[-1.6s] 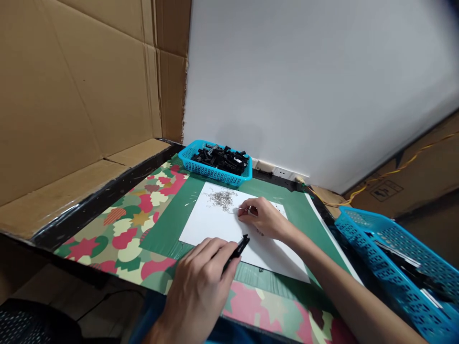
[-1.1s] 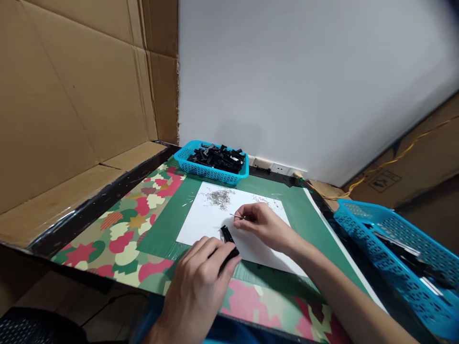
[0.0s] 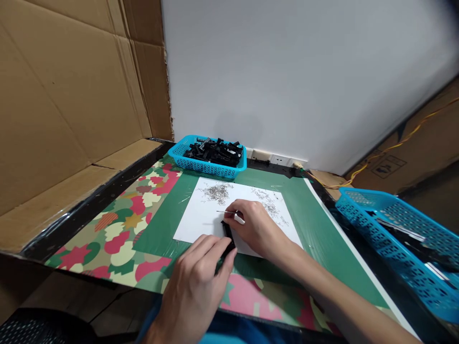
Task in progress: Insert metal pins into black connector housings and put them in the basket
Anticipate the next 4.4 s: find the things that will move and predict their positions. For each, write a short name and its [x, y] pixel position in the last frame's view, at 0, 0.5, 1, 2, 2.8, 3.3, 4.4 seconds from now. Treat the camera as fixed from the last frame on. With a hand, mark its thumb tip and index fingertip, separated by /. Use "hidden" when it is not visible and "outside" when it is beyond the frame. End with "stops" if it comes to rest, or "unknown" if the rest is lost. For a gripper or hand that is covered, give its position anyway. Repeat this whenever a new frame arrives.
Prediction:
black connector housing: [229, 237] [230, 236] [229, 236] [230, 237] [233, 236] [237, 235] [238, 236]
thin metal rod tool: [227, 212] [227, 213] [227, 214] [233, 215] [249, 211] [245, 200] [246, 204]
right hand: [229, 217]/[225, 220] [233, 217]/[228, 222] [231, 217]/[226, 221] [233, 217]/[228, 221] [237, 205]/[233, 217] [236, 200]/[239, 216] [238, 209]/[240, 222]

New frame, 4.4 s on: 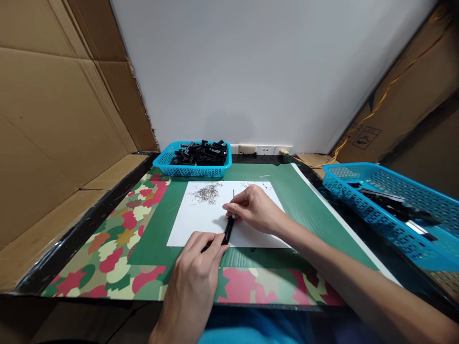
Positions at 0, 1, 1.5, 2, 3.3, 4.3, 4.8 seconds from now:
black connector housing: [228, 232] [219, 232] hidden hidden hidden hidden hidden
black connector housing: hidden hidden hidden hidden [205, 193] [225, 235] [226, 238]
thin metal rod tool: [233, 200] hidden hidden hidden hidden [243, 200] [244, 198]
left hand: [221, 245]/[228, 238] [215, 243]/[215, 231] [216, 242]/[221, 232] [221, 244]/[225, 219] [207, 240]/[204, 217] [217, 237]/[217, 223] [219, 240]/[220, 241]
right hand: [225, 206]/[230, 218] [226, 223]/[222, 224] unknown

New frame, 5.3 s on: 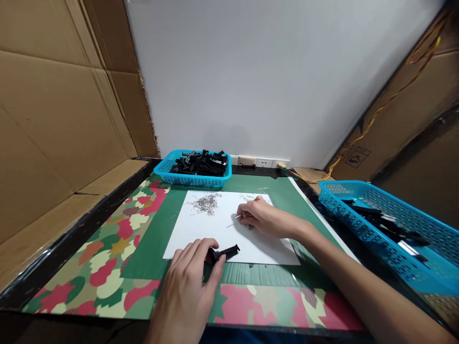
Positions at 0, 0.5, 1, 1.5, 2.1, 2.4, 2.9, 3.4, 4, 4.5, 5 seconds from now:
black connector housing: [224, 253] [223, 251] [222, 254] [223, 271] [221, 271] [217, 268] [217, 265] [216, 269] [215, 268] [219, 269] [217, 266]
thin metal rod tool: [241, 216] [240, 201] [239, 214] [226, 219] [224, 234] [223, 235] [225, 236] [229, 244] [229, 242] [229, 246] [230, 247]
left hand: [218, 255]/[219, 255] [217, 250]/[215, 260] [213, 246]/[214, 259] [209, 244]/[217, 267] [210, 241]/[220, 248] [202, 240]/[215, 243] [196, 243]/[202, 237] [201, 239]/[215, 252] [200, 241]/[215, 257] [205, 243]/[217, 238] [205, 242]/[221, 246]
right hand: [243, 217]/[244, 224] [239, 208]/[241, 213] [234, 220]/[230, 223] [221, 228]/[222, 228] [213, 254]/[214, 250] [204, 251]/[204, 245] [204, 249]/[205, 244] [207, 251]/[208, 248] [206, 257]/[210, 249] [209, 252]/[213, 254] [208, 250]/[207, 251]

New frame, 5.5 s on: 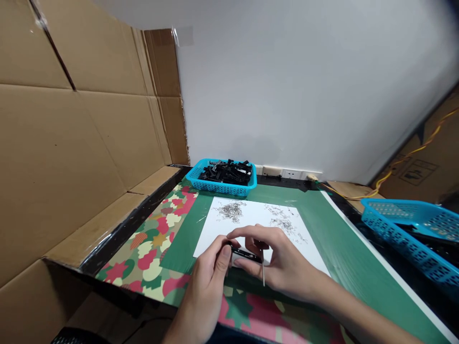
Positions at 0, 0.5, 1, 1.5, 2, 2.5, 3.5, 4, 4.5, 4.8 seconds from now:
thin metal rod tool: [263, 271] [269, 253] [255, 243] [255, 240] [238, 261] [248, 243] [265, 210] [238, 230] [239, 232] [240, 227]
left hand: [232, 242]/[242, 243] [239, 248]/[241, 240] [228, 256]/[234, 248] [229, 258]/[237, 253] [227, 262]/[237, 261] [231, 258]/[237, 254] [231, 259]/[237, 255] [232, 261]/[238, 261] stops
right hand: [237, 258]/[229, 240] [248, 248]/[246, 254] [246, 252]/[239, 242] [251, 225]/[235, 222] [243, 237]/[239, 249] [254, 229]/[241, 239] [269, 209]/[266, 211] [233, 244]/[237, 249] stops

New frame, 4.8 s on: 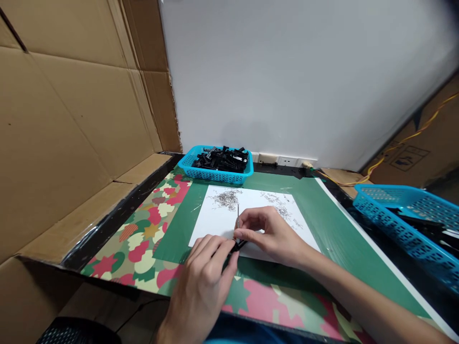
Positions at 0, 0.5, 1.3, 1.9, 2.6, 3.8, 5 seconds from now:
thin metal rod tool: [238, 216] [242, 219] [254, 202] [254, 205] [252, 211] [255, 206] [241, 197]
left hand: [230, 250]/[239, 249] [231, 251]/[238, 250] [229, 247]/[234, 241] [229, 250]/[234, 246] [229, 248]/[231, 243] [227, 244]/[230, 236] [225, 247]/[230, 243]
right hand: [231, 233]/[238, 237] [232, 236]/[239, 241] [247, 212]/[248, 218] [256, 213]/[251, 212] [253, 216]/[251, 219] [256, 206]/[253, 211] [239, 204]/[238, 206]

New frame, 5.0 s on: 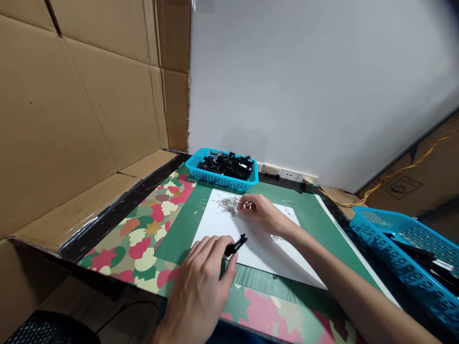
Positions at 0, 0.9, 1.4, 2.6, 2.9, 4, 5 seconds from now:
thin metal rod tool: [245, 204] [252, 222] [249, 227] [245, 232] [248, 225] stops
right hand: [243, 211]/[241, 213] [250, 225]/[249, 220] [251, 231]/[245, 226] [252, 230]/[246, 231] [245, 224]/[247, 228] [244, 230]/[245, 237] [241, 227]/[243, 232]

